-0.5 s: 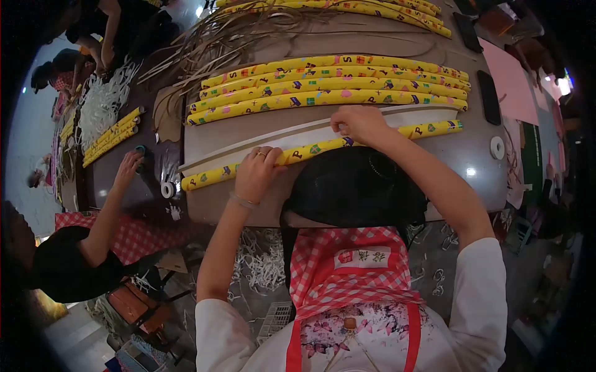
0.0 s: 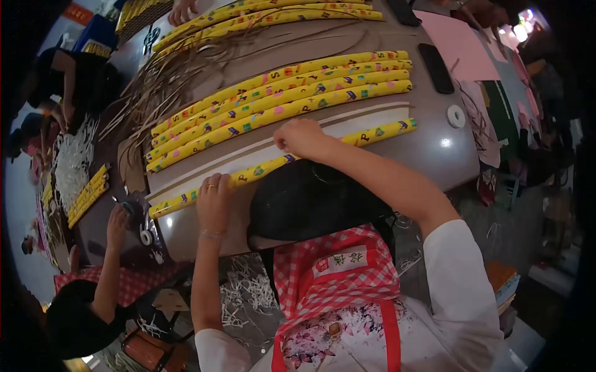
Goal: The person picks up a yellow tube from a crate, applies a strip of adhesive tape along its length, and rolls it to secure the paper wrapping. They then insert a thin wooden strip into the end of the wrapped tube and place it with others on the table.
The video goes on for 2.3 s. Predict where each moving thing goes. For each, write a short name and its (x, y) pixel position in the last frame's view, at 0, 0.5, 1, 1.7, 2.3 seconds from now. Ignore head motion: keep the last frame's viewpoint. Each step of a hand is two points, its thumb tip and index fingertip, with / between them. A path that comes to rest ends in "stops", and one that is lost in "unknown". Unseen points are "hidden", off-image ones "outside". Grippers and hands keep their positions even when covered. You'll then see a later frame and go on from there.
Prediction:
thin brown strip: (270, 144) (275, 137) (282, 134) (282, 134) (288, 130)
right hand: (287, 147)/(285, 146) (280, 139)/(279, 142) (271, 152)/(270, 147) (275, 153)/(272, 148) (281, 149)/(282, 149)

